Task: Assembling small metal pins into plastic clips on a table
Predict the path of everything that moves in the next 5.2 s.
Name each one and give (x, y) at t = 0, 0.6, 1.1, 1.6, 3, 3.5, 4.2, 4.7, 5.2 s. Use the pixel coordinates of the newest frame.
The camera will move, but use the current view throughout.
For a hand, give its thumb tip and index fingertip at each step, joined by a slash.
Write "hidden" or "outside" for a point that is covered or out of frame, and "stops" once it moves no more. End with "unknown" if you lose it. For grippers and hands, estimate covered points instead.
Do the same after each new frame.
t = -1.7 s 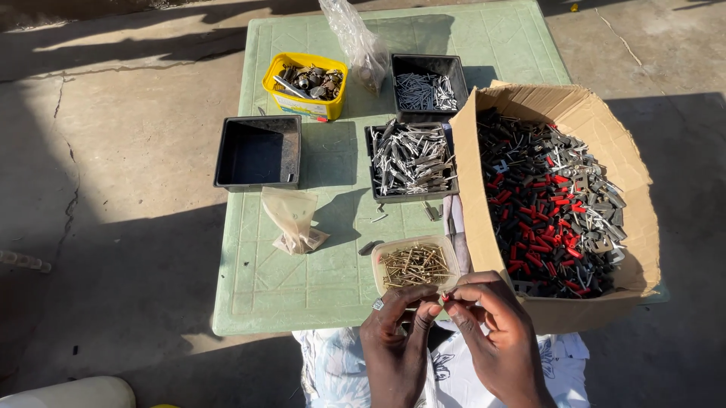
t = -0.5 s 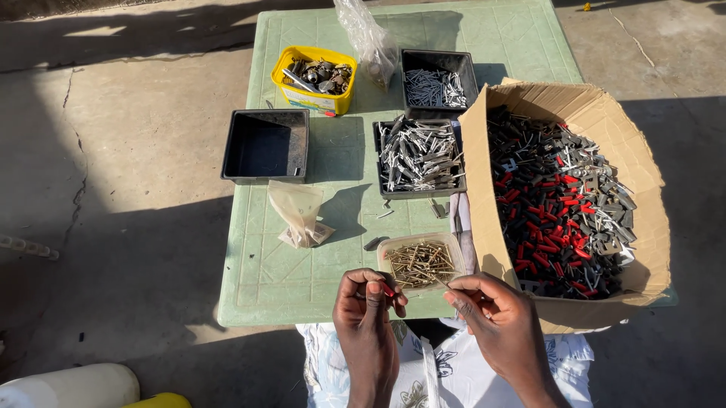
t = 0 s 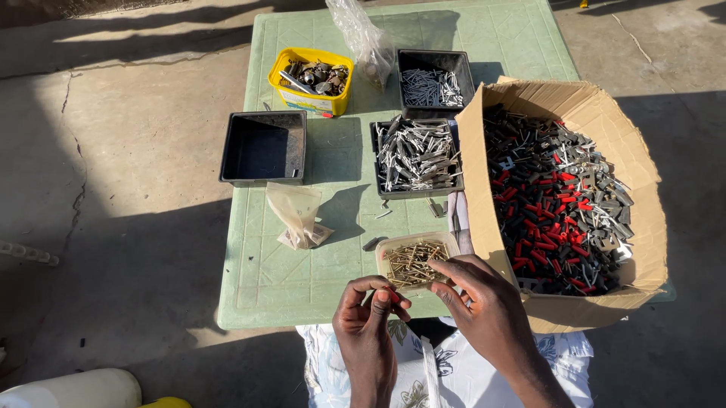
black tray heaped with long silver parts: (416, 156) (416, 156) (416, 156) (416, 156) (416, 156) (416, 156) (416, 156) (409, 158) (389, 144)
small dark grey plastic clip: (373, 243) (369, 245) (447, 293) (463, 300) hidden hidden hidden hidden hidden
small red plastic sleeve: hidden hidden hidden hidden (404, 282) (530, 272) hidden hidden hidden
left hand: (384, 287)/(389, 290) (366, 247)/(363, 233) (435, 291)/(432, 294) (439, 295)/(441, 294) (397, 280)/(394, 283) (405, 264)/(411, 280) (389, 189)/(373, 192) (364, 176)/(358, 187) (357, 159)/(341, 166)
right hand: (435, 285)/(430, 262) (554, 254)/(562, 240) (457, 307)/(451, 278) (462, 308)/(464, 296) (450, 302)/(441, 287) (541, 268)/(535, 272) (552, 256)/(551, 247) (552, 259)/(553, 250) (552, 259)/(558, 248)

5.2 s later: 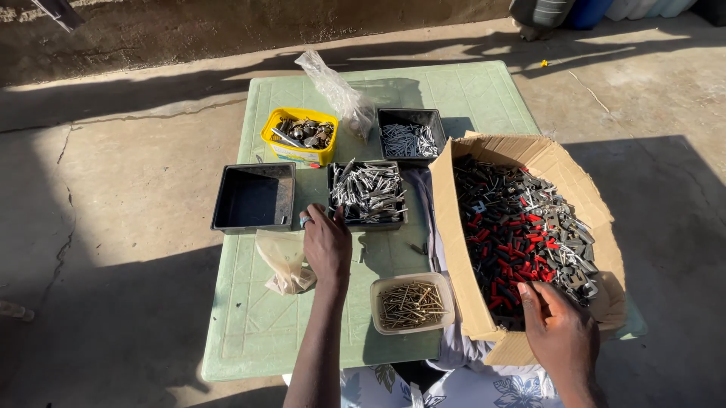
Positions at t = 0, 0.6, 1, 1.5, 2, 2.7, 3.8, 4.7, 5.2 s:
small black plastic clip: (417, 248) (411, 259) (407, 267) (401, 277) (417, 308) (414, 322) hidden hidden hidden
small red plastic sleeve: hidden hidden hidden hidden hidden hidden (423, 341) (437, 351) (489, 310)
left hand: (340, 207)/(325, 214) (418, 250)/(421, 242) (428, 243)/(428, 243) (400, 284)/(393, 275) (390, 308)/(389, 296) (414, 318)/(410, 333) (413, 328)/(415, 333) (423, 336)/(431, 341) (386, 316)/(386, 317)
right hand: (521, 297)/(527, 286) (521, 300)/(526, 280) (522, 297)/(522, 287) (523, 305)/(520, 298) (430, 316)/(426, 308) (422, 326)/(418, 335) (486, 313)/(475, 298) (442, 342)/(438, 350) (498, 311)/(484, 300)

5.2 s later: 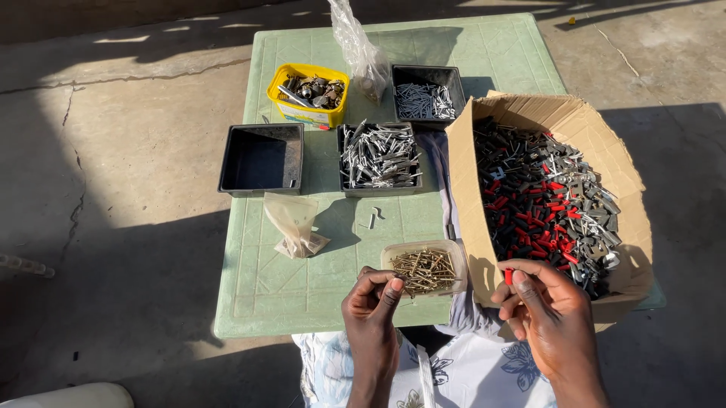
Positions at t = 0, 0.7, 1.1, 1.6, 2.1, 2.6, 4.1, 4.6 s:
small black plastic clip: hidden hidden (435, 306) (492, 273) hidden hidden hidden hidden
left hand: (400, 279)/(400, 280) (394, 290)/(402, 269) (421, 298)/(429, 264) (422, 294)/(433, 293) (386, 279)/(379, 282) (388, 285)/(384, 289) unknown
right hand: (518, 277)/(502, 266) (545, 265)/(537, 250) (439, 313)/(438, 310) (501, 289)/(495, 278) (556, 278)/(551, 265) (534, 263)/(529, 256) (529, 163)/(522, 170) (547, 142)/(546, 140)

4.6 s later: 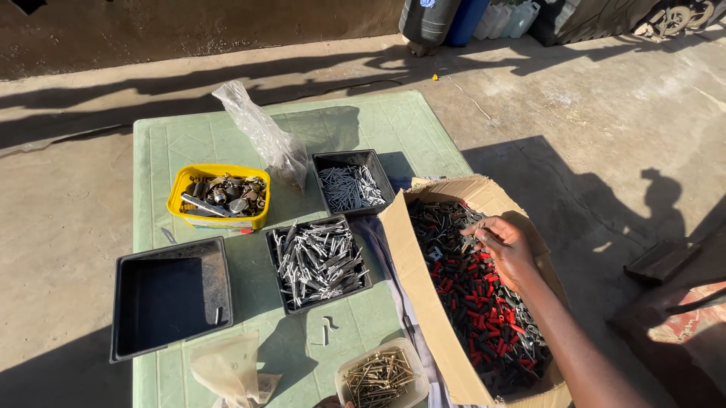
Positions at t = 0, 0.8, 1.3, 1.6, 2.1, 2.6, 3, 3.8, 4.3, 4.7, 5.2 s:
black plastic connector block with holes: (468, 237) (493, 230) (546, 262) (494, 398) outside outside outside outside outside outside outside
bunch of long brass pins: hidden (498, 226) (552, 261) (491, 400) outside outside outside outside outside outside outside
right hand: (477, 232)/(475, 228) (502, 230)/(498, 228) (565, 262)/(561, 258) (518, 385)/(509, 374) outside outside outside outside outside outside outside/(400, 402)

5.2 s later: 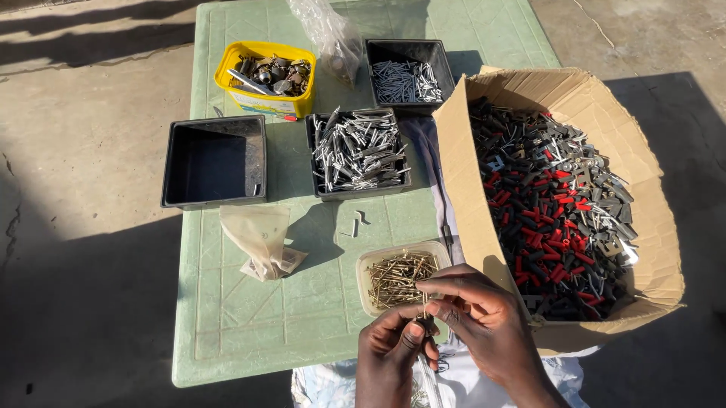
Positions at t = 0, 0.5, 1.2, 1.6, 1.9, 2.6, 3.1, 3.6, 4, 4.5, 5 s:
clear plastic tub of brass pins: (403, 278) (407, 279) (410, 227) stops
black plastic connector block with holes: (424, 324) (341, 335) (320, 337) (372, 318) (371, 294) (366, 276) (378, 274) (377, 282) (382, 303) (400, 316) (392, 353)
bunch of long brass pins: (425, 306) (357, 316) (341, 314) (382, 300) (393, 297) (391, 280) (402, 279) (403, 282) (406, 284) (420, 300) (432, 287)
left hand: (421, 326)/(433, 311) (352, 328)/(365, 313) (334, 327)/(350, 311) (380, 310)/(385, 291) (381, 293)/(386, 275) (379, 272)/(380, 255) (392, 276)/(389, 259) (398, 283)/(386, 273) (407, 290)/(405, 283) (423, 313)/(417, 310) (420, 342)/(414, 330)
right hand: (432, 306)/(420, 286) (431, 316)/(424, 313) (441, 261)/(422, 234) (392, 327)/(398, 314) (402, 309)/(412, 318) (389, 302)/(397, 288) (408, 288)/(408, 295) (420, 292)/(415, 299) (413, 290)/(409, 270) (416, 292)/(412, 294) (436, 272)/(433, 276)

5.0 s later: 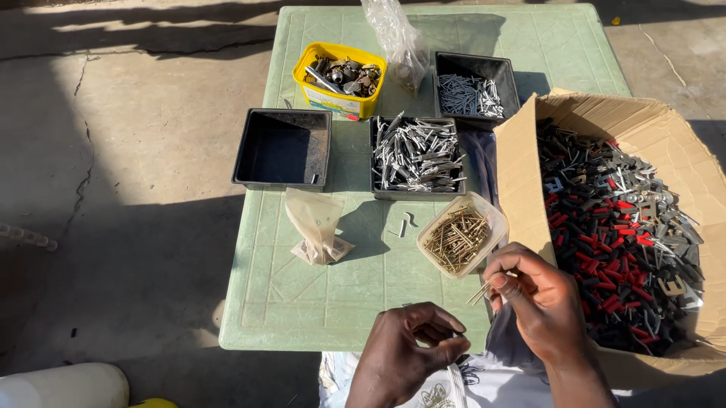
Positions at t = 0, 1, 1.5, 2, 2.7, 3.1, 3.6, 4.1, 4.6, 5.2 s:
black plastic connector block with holes: (456, 337) (331, 140) stops
black connector block with brass pins: hidden hidden hidden hidden (477, 290) (444, 297) (427, 294) (458, 303) (464, 296) (454, 299)
black plastic connector cap: hidden hidden hidden hidden (497, 302) (480, 312) (602, 286) hidden hidden hidden
left hand: (464, 341)/(459, 330) (286, 164)/(275, 163) (382, 301)/(383, 291) unknown
right hand: (488, 277)/(483, 280) (573, 322)/(557, 312) (642, 191)/(632, 167) (594, 167)/(596, 165) (503, 312)/(496, 305) (490, 318)/(482, 319) (624, 278)/(601, 278) (482, 326)/(475, 311) (478, 317)/(477, 308) (559, 286)/(559, 287)

